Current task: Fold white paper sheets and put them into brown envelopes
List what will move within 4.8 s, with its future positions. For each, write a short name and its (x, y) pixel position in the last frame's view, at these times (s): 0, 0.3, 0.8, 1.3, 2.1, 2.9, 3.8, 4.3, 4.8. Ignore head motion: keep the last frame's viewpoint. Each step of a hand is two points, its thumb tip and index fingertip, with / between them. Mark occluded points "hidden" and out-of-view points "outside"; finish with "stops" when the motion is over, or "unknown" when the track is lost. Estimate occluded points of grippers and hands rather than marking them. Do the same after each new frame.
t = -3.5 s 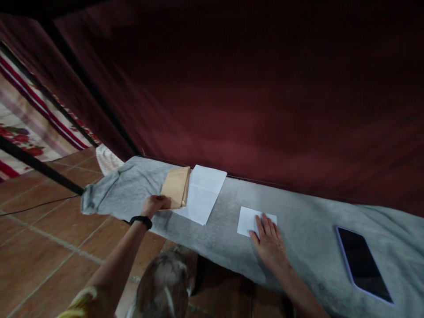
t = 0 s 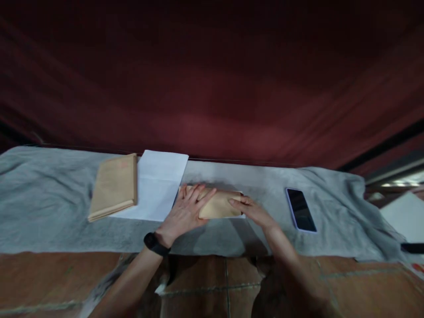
folded white paper sheet: (235, 216) (235, 216) (235, 216) (224, 204) (242, 188) (236, 188) (233, 193) (234, 192) (235, 190)
brown envelope: (212, 202) (214, 203) (216, 204) (196, 192) (195, 196) (195, 197) (204, 197) (210, 199) (212, 201)
left hand: (209, 218)/(215, 191) (207, 219)/(211, 189) (210, 217)/(215, 191) (193, 205)/(193, 178) (191, 211)/(191, 181) (192, 211)/(193, 181) (202, 212)/(202, 181) (208, 213)/(210, 183) (210, 215)/(215, 186)
right hand: (230, 202)/(227, 205) (237, 196)/(231, 203) (238, 194)/(232, 203) (238, 202)/(244, 196) (253, 187)/(252, 188) (251, 184)/(250, 189) (240, 188)/(237, 192) unknown

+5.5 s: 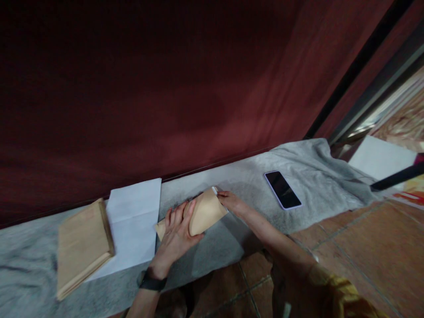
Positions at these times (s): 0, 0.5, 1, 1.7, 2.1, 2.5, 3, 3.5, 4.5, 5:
brown envelope: (195, 217) (194, 216) (195, 216) (195, 217) (195, 216) (193, 209) (191, 198) (195, 200) (208, 210) (209, 210)
left hand: (200, 231)/(194, 202) (198, 230)/(191, 201) (198, 231)/(191, 201) (198, 231)/(192, 202) (198, 231)/(192, 202) (189, 217)/(171, 198) (202, 209)/(200, 204) (201, 216)/(199, 209) (215, 196)/(212, 184) (221, 216)/(221, 201)
right hand: (210, 198)/(211, 203) (210, 203)/(211, 190) (207, 204)/(208, 199) stops

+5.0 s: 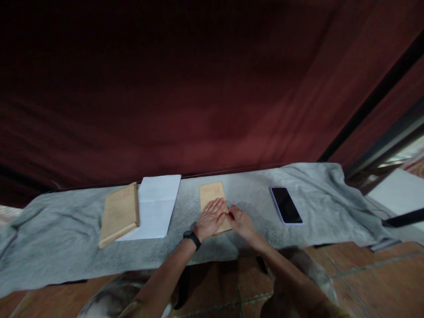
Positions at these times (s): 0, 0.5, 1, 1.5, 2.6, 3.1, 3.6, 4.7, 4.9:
left hand: (224, 216)/(226, 203) (217, 237)/(224, 228) (215, 236)/(223, 229) (214, 235)/(222, 229) (213, 237)/(222, 229) (217, 237)/(222, 230) (223, 205)/(223, 195) (207, 237)/(215, 227) (209, 233)/(216, 224)
right hand: (229, 215)/(227, 212) (232, 219)/(227, 213) (235, 221)/(227, 215) (234, 221)/(227, 216) (217, 202)/(215, 192) (222, 217)/(218, 205) (224, 239)/(220, 222) (226, 237)/(220, 226) (221, 248)/(215, 233)

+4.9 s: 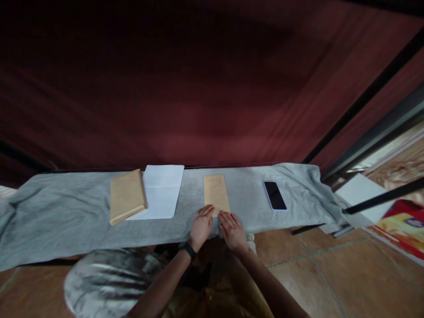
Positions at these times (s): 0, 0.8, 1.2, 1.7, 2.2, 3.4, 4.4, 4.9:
left hand: (212, 215)/(217, 209) (213, 204)/(210, 195) (210, 210)/(208, 199) (218, 207)/(211, 197) (210, 212)/(208, 199) (226, 190)/(227, 182) (217, 236)/(221, 217) (218, 236)/(220, 218)
right hand: (222, 227)/(217, 215) (219, 227)/(216, 214) (217, 224)/(217, 211) (228, 206)/(221, 209) unknown

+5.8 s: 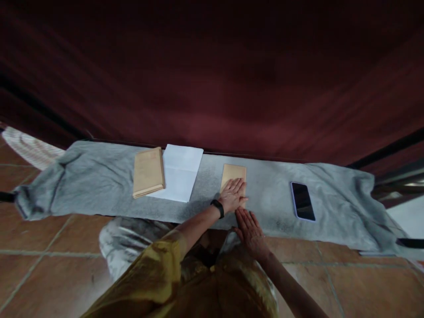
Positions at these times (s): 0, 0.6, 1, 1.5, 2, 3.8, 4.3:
brown envelope: (233, 185) (233, 185) (233, 185) (233, 185) (233, 185) (274, 185) (280, 191)
left hand: (247, 199)/(246, 185) (237, 223)/(240, 207) (233, 234)/(238, 213) (231, 232)/(234, 211) (226, 225)/(228, 209) (252, 210)/(246, 203) (228, 211)/(224, 208)
right hand: (236, 229)/(237, 213) (238, 229)/(238, 213) (242, 224)/(240, 212) (236, 221)/(238, 206) (231, 191)/(237, 181) (280, 204)/(278, 211) (285, 206)/(283, 214)

